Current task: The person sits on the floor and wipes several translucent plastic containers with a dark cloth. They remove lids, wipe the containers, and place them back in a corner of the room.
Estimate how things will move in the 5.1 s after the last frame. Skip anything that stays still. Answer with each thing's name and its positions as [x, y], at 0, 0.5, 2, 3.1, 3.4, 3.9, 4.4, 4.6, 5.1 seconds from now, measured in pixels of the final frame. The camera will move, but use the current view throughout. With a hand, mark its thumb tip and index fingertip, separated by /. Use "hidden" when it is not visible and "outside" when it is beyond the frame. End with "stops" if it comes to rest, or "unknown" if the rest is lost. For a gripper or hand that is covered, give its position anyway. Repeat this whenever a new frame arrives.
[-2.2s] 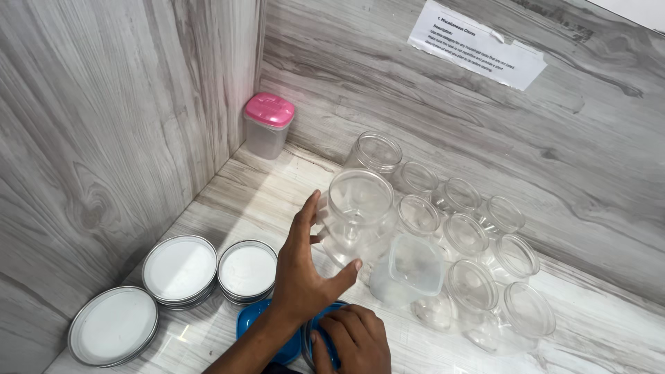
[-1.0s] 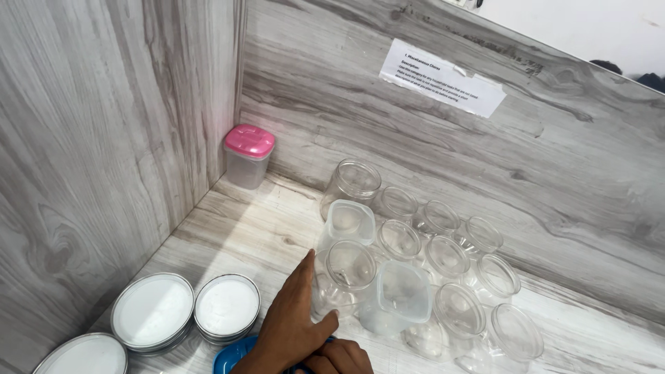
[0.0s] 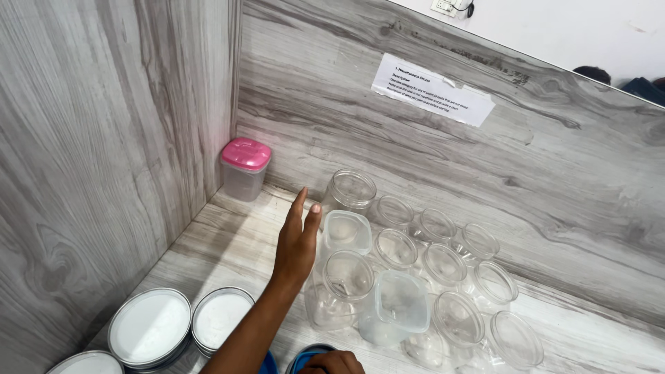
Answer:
translucent square plastic container: [243, 180] [243, 180] [243, 180] [243, 180] [243, 180] [258, 180] [303, 205] [314, 236] [319, 301]
pink plastic lid: [246, 154] [246, 154] [246, 154] [246, 154] [246, 154] [254, 158] [291, 177] [293, 206] [301, 261]
left hand: [317, 206]/[304, 188] [323, 194]/[321, 184] [360, 211]/[355, 196] [344, 195]/[345, 193] [327, 186]/[318, 178] [255, 184]/[252, 161] [300, 192]/[288, 173] [295, 225]/[285, 206] [289, 280]/[292, 255]
right hand: [300, 370]/[305, 373] [301, 372]/[306, 373] outside/[305, 368] outside/[302, 370] outside outside [305, 373]/outside [316, 366]/[322, 349] [334, 363]/[362, 327]

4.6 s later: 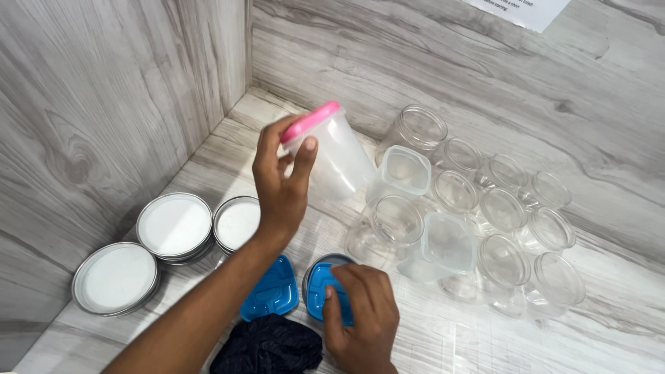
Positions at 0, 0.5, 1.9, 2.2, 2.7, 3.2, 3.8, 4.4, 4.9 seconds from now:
translucent square plastic container: [332, 158] [330, 222] [352, 258] [361, 274] [365, 264] [385, 280] [303, 230] [343, 284] [362, 285]
pink plastic lid: [311, 122] [313, 180] [331, 211] [338, 224] [344, 216] [366, 225] [315, 199] [360, 283] [383, 287]
left hand: [312, 141]/[302, 121] [304, 200]/[308, 176] [323, 232]/[347, 198] [326, 248]/[351, 212] [337, 229]/[352, 206] [333, 249]/[353, 188] [349, 247]/[311, 152] [367, 319]/[416, 276] [375, 331]/[397, 240]
right hand: [330, 287]/[336, 272] [347, 286]/[379, 254] [350, 301]/[373, 265] [342, 295]/[412, 265] [346, 287]/[417, 258] [353, 294]/[440, 277] [339, 298]/[381, 260] [323, 318]/[397, 248] [352, 318]/[406, 239]

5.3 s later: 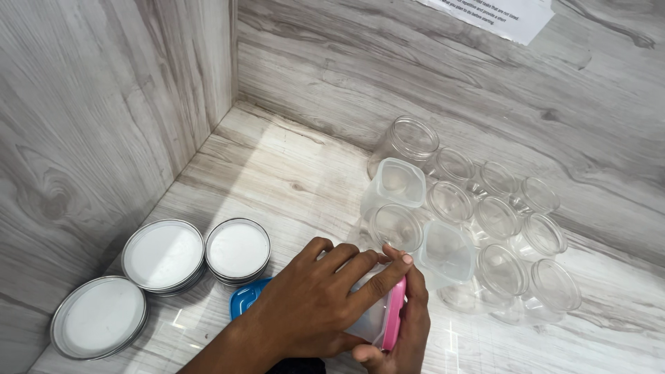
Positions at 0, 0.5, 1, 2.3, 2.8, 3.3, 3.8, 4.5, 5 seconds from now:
translucent square plastic container: [369, 315] [368, 311] [370, 313] [370, 321] [370, 308] [350, 251] [345, 245] [331, 229] [341, 231]
pink plastic lid: [395, 313] [393, 309] [395, 312] [394, 317] [420, 292] [402, 317] [391, 340] [379, 348] [375, 346]
left hand: [374, 356]/[401, 259] [372, 346]/[392, 259] [369, 351]/[394, 265] [361, 361]/[393, 272] [374, 359]/[384, 249] [362, 305]/[340, 194] [356, 295]/[335, 192] [350, 266]/[309, 174] [355, 263]/[321, 185]
right hand: [361, 354]/[406, 251] [378, 335]/[402, 256] [384, 339]/[405, 260] [388, 342]/[403, 267] [448, 308]/[432, 272] [429, 284]/[417, 273] [392, 303]/[388, 302] [382, 315]/[376, 306] [371, 297]/[372, 296]

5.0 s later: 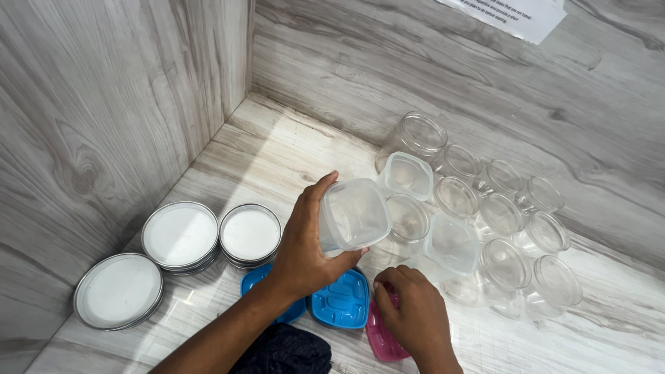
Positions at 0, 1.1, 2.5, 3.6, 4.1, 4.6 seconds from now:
translucent square plastic container: [351, 218] [345, 214] [345, 209] [344, 209] [339, 203] [349, 204]
pink plastic lid: [383, 329] [399, 332] stops
dark navy cloth: [285, 351] [285, 351] [264, 373] [533, 344] [470, 240] [425, 218]
left hand: [364, 251]/[333, 173] [357, 240]/[321, 175] [351, 237]/[326, 176] [349, 234]/[323, 174] [351, 229]/[308, 172] [364, 242]/[313, 165]
right hand: [378, 286]/[379, 286] [378, 276]/[382, 276] [276, 361]/[267, 339] [476, 267]/[454, 268] [508, 172]/[494, 177] [434, 172]/[430, 164]

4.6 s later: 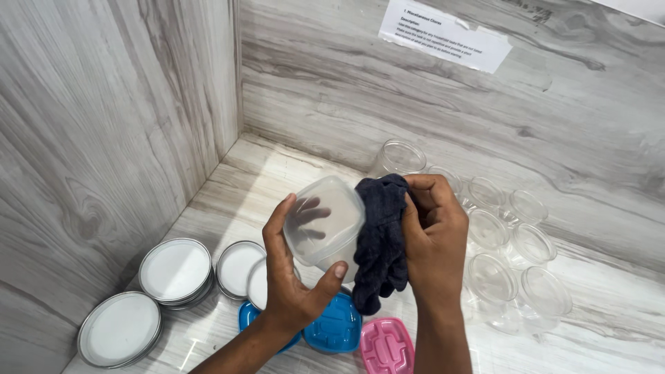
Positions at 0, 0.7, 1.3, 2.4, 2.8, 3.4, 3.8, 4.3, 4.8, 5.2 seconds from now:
translucent square plastic container: [326, 229] [403, 194] [385, 179] [405, 194] [362, 169] [361, 168] [396, 201] [390, 195] [405, 195] [370, 173]
dark navy cloth: [380, 239] [434, 224] [417, 205] [426, 240] [392, 219] [385, 222] [408, 267] [405, 244] [407, 245] [382, 219]
left hand: [343, 264]/[290, 195] [422, 201]/[384, 133] [399, 188]/[353, 129] [423, 210]/[377, 141] [376, 171]/[328, 114] [371, 168]/[333, 112] [403, 194]/[375, 137] [368, 159]/[361, 150] [404, 185]/[386, 147] [360, 148]/[362, 130]
right hand: [403, 193]/[399, 186] [466, 191]/[449, 168] [412, 204]/[417, 168] [467, 213]/[429, 176] [384, 217]/[394, 174] [385, 213]/[390, 176] [468, 216]/[430, 182] [442, 200]/[414, 188] [451, 208]/[426, 181] [392, 212]/[397, 178]

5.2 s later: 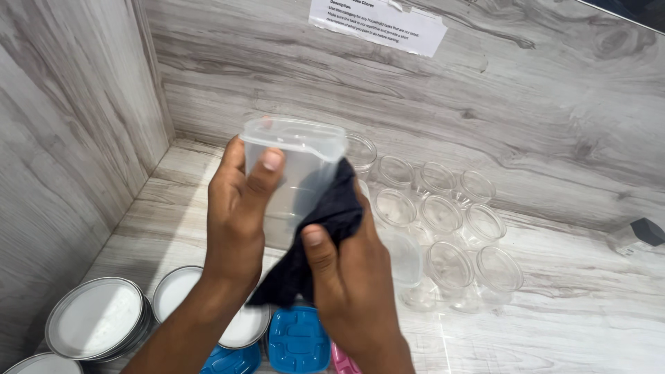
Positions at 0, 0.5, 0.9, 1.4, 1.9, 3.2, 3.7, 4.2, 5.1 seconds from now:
translucent square plastic container: [294, 179] [314, 204] [287, 191] [299, 197] [320, 209] [314, 186] [340, 187] [335, 187] [333, 187]
dark navy cloth: [320, 223] [347, 252] [328, 237] [338, 241] [354, 263] [359, 233] [352, 251] [346, 252] [349, 244]
left hand: [272, 156]/[283, 129] [284, 160]/[313, 150] [234, 149]/[281, 163] [258, 154]/[288, 140] [264, 167]/[320, 159] [330, 195]/[294, 145] [326, 196]/[308, 138] [288, 180]/[326, 159] [335, 208]/[315, 154]
right hand: [318, 223]/[327, 179] [367, 207]/[340, 180] [316, 230]/[340, 165] [336, 223]/[335, 172] [370, 213]/[360, 171] [339, 222]/[344, 215] [353, 223]/[346, 203] [345, 234]/[349, 190] [323, 232]/[340, 196]

